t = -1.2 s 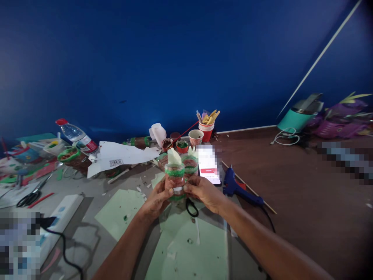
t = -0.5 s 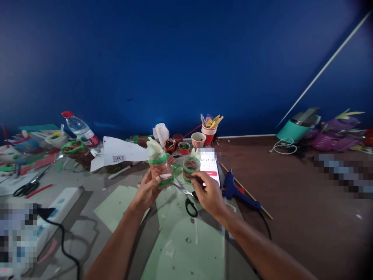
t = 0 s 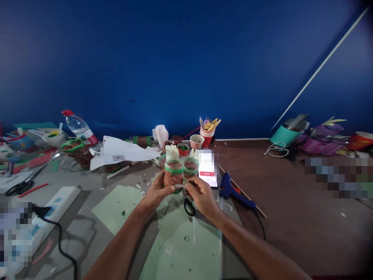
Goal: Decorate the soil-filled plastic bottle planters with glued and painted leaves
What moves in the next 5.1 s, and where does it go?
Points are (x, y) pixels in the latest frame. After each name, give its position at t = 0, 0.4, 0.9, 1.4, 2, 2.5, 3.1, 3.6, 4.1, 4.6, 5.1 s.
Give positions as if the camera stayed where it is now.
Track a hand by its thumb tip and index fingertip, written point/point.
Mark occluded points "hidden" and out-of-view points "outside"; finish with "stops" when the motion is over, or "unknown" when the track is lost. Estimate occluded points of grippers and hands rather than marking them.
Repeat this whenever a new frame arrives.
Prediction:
tall brown bottle planter with green bands: (174, 175) (158, 165) (159, 166) (158, 166) (154, 166) (153, 165) (153, 165) (152, 164) (150, 163) (153, 165) (154, 164)
short bottle planter with pale leaves: (191, 168) (191, 168) (190, 167) (191, 165) (189, 151) (184, 151) stops
left hand: (175, 187)/(175, 170) (154, 171)/(159, 161) (156, 170)/(160, 160) (155, 171)/(159, 163) (151, 170)/(156, 160) (151, 169)/(155, 161) (150, 169)/(155, 161) (144, 166)/(152, 164) (142, 167)/(152, 164) (146, 167)/(156, 165) (146, 168)/(157, 166)
right hand: (185, 185)/(184, 188) (182, 190)/(180, 193) (193, 180)/(188, 171) (197, 174)/(193, 170) (194, 157)/(191, 154) (186, 156)/(185, 152) (182, 171)/(178, 171) (188, 176)/(184, 177) (190, 127)/(187, 129) (184, 130)/(186, 130) unknown

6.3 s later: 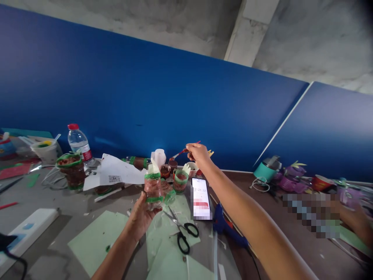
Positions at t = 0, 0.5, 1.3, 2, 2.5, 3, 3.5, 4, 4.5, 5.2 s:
tall brown bottle planter with green bands: (153, 189) (157, 191) (158, 191) (159, 194) (156, 191) (152, 189) stops
long red paintbrush: (186, 149) (203, 154) (218, 172) (221, 183) (226, 182) (226, 179) (198, 151) (173, 150) (174, 149) (175, 149)
right hand: (187, 146)/(186, 147) (197, 149)/(203, 148) (209, 176)/(210, 174) (207, 183)/(203, 182) (210, 181)/(206, 180) (211, 177)/(206, 175) (189, 154)/(187, 156) (167, 154)/(168, 153) (169, 155)/(171, 154) (190, 203)/(186, 203)

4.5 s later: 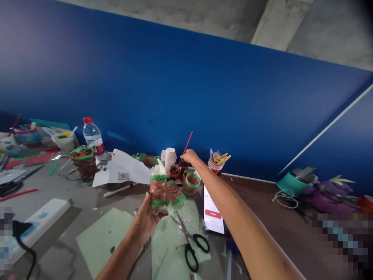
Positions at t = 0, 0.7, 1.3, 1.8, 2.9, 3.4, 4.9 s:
tall brown bottle planter with green bands: (159, 191) (161, 191) (155, 187) (157, 189) (136, 180) (140, 181) (142, 183)
small clear bottle planter with green trim: (176, 196) (176, 196) (176, 196) (176, 196) (171, 192) (172, 189) (162, 187)
left hand: (153, 194)/(160, 194) (152, 192)/(160, 192) (143, 189)/(159, 187) (145, 189)/(160, 189) (122, 185)/(143, 180) (124, 186)/(145, 180) (128, 185)/(148, 182)
right hand: (180, 154)/(182, 153) (202, 215)/(197, 214) (206, 260)/(199, 264) outside (175, 202)/(177, 187) (173, 196)/(177, 179) (165, 197)/(167, 184)

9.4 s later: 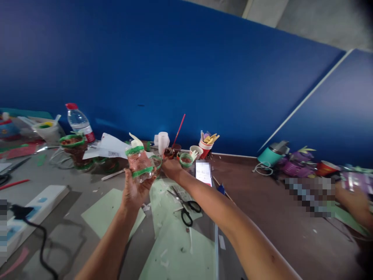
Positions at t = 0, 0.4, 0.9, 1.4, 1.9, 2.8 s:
tall brown bottle planter with green bands: (139, 163) (139, 162) (156, 172) (166, 175) stops
blue hot glue gun: (221, 191) (221, 191) (227, 202) (269, 189) (209, 179) (198, 203)
left hand: (124, 165)/(143, 162) (124, 164)/(142, 157) (136, 168)/(159, 166) (155, 176)/(166, 174) (154, 176)/(166, 175) (160, 178)/(166, 174)
right hand: (161, 169)/(162, 164) (196, 188)/(192, 180) (232, 212)/(227, 200) (264, 200)/(253, 189) (200, 192)/(195, 183) (193, 211)/(187, 211)

